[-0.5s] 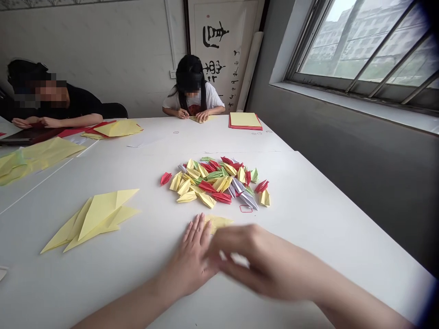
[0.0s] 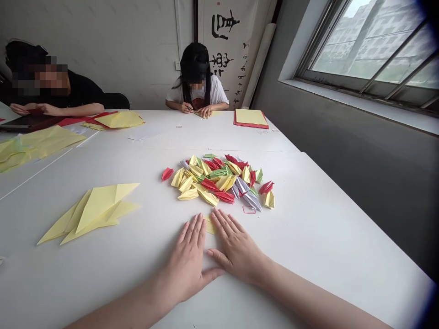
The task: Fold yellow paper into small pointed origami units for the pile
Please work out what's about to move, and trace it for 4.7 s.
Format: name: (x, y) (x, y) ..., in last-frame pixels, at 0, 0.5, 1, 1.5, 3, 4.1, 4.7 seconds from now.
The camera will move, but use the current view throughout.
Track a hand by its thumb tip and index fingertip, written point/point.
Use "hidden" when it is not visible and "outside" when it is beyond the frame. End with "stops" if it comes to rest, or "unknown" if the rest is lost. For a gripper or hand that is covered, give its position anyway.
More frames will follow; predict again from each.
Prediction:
left hand: (222, 268)/(208, 220) (211, 243)/(198, 210) (207, 225)/(206, 218) (206, 222)/(204, 229) (209, 224)/(210, 231) (206, 225)/(210, 229) (200, 236)/(216, 222)
right hand: (207, 252)/(210, 215) (218, 253)/(220, 215) (216, 252)/(220, 215) (222, 229)/(215, 220) (220, 220)/(223, 226) (223, 220)/(223, 223) (222, 220)/(222, 222)

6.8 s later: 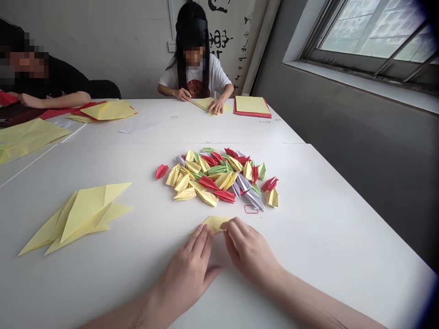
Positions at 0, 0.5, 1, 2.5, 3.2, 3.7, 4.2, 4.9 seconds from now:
left hand: (219, 265)/(215, 234) (221, 262)/(216, 230) (220, 255)/(218, 228) (226, 273)/(217, 232) (226, 273)/(217, 232) (225, 271)/(217, 232) (224, 270)/(215, 229) (230, 280)/(220, 232)
right hand: (229, 233)/(221, 232) (228, 221)/(223, 225) (233, 247)/(218, 231) (221, 222)/(217, 227) (223, 224)/(212, 223) (228, 229)/(213, 222) (233, 227)/(215, 220) (241, 239)/(225, 219)

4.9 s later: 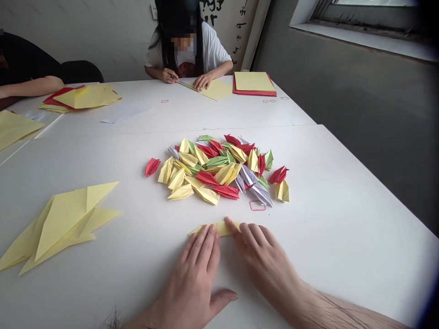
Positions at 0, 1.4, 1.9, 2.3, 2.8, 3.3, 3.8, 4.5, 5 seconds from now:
small yellow origami unit: (219, 228) (212, 230) (210, 233) (217, 232) (218, 231) (219, 228) (219, 224) (218, 223) (221, 230)
left hand: (237, 292)/(222, 235) (232, 281)/(217, 238) (228, 273)/(210, 232) (222, 261)/(221, 234) (213, 223)/(212, 231) (219, 239)/(218, 220) (231, 268)/(214, 221) (230, 271)/(202, 222) (214, 230)/(215, 231)
right hand: (247, 242)/(227, 220) (224, 239)/(215, 237) (228, 242)/(216, 239) (226, 238)/(216, 235) (223, 220)/(221, 224) (225, 219)/(215, 220) (233, 244)/(224, 218) (238, 224)/(232, 210) (226, 234)/(221, 220)

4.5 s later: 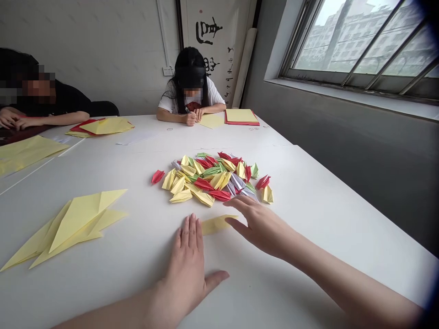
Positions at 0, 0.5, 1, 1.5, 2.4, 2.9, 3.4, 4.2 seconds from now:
small yellow origami unit: (214, 224) (215, 225) (213, 217) (215, 221) (213, 220) (202, 235) (205, 235) (206, 215)
left hand: (226, 269)/(200, 223) (209, 225)/(210, 227) (215, 219)/(216, 227) (219, 224)/(219, 233) (207, 222)/(216, 208) (215, 225)/(214, 214) (214, 226)/(217, 217) (210, 216)/(203, 199)
right hand: (229, 217)/(224, 207) (220, 227)/(216, 216) (216, 220)/(216, 223) (216, 217)/(219, 228) (223, 221)/(216, 221) (217, 232)/(211, 233) (216, 229)/(213, 233) (215, 219)/(213, 221)

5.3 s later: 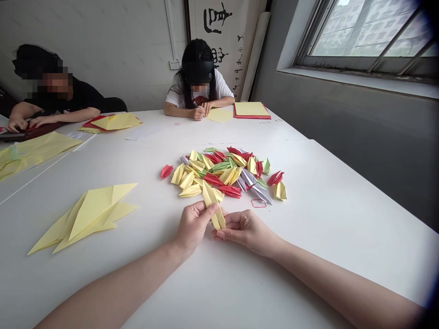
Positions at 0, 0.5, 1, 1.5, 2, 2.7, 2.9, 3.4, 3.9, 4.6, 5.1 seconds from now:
small yellow origami unit: (214, 207) (217, 209) (210, 203) (223, 222) (228, 220) (228, 213) (228, 212) (222, 213) (222, 214) (223, 213) (229, 214)
left hand: (220, 203)/(224, 210) (227, 212)/(229, 220) (218, 201)/(223, 210) (230, 221)/(235, 235) (231, 224)/(233, 229) (229, 217)/(234, 223) (229, 216)/(233, 223) (222, 207)/(230, 215) (222, 209)/(231, 215) (224, 215)/(233, 213) (229, 216)/(226, 199)
right hand: (219, 229)/(215, 235) (220, 223)/(220, 235) (218, 245)/(222, 252) (230, 208)/(230, 221) (229, 211)/(231, 222) (236, 209)/(241, 177) (236, 207)/(229, 190) (224, 210)/(213, 205) (228, 218)/(215, 211) (230, 218)/(216, 209) (225, 210)/(226, 214)

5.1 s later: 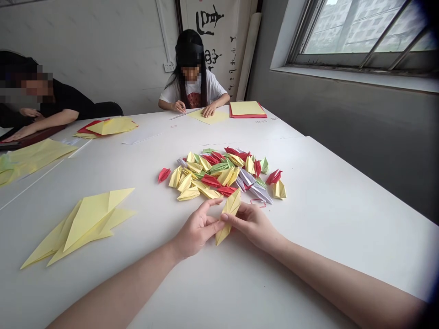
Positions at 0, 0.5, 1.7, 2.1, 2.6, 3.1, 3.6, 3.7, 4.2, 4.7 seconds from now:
small yellow origami unit: (228, 217) (230, 213) (225, 207) (227, 214) (224, 210) (231, 210) (230, 211) (229, 211) (228, 216) (228, 230)
left hand: (228, 219)/(225, 201) (237, 234)/(236, 237) (227, 208)/(231, 214) (223, 213)/(230, 230) (222, 210)/(234, 210) (227, 212)/(239, 208) (228, 214)/(230, 199) (227, 215)/(229, 200) (225, 214)/(225, 200) (224, 213)/(227, 204)
right hand: (224, 213)/(225, 216) (222, 214)/(226, 223) (228, 208)/(226, 212) (227, 212)/(230, 217) (228, 207)/(226, 211) (227, 207)/(231, 210) (226, 211)/(223, 215) (226, 212)/(220, 215) (228, 213)/(218, 215) (229, 216)/(216, 214)

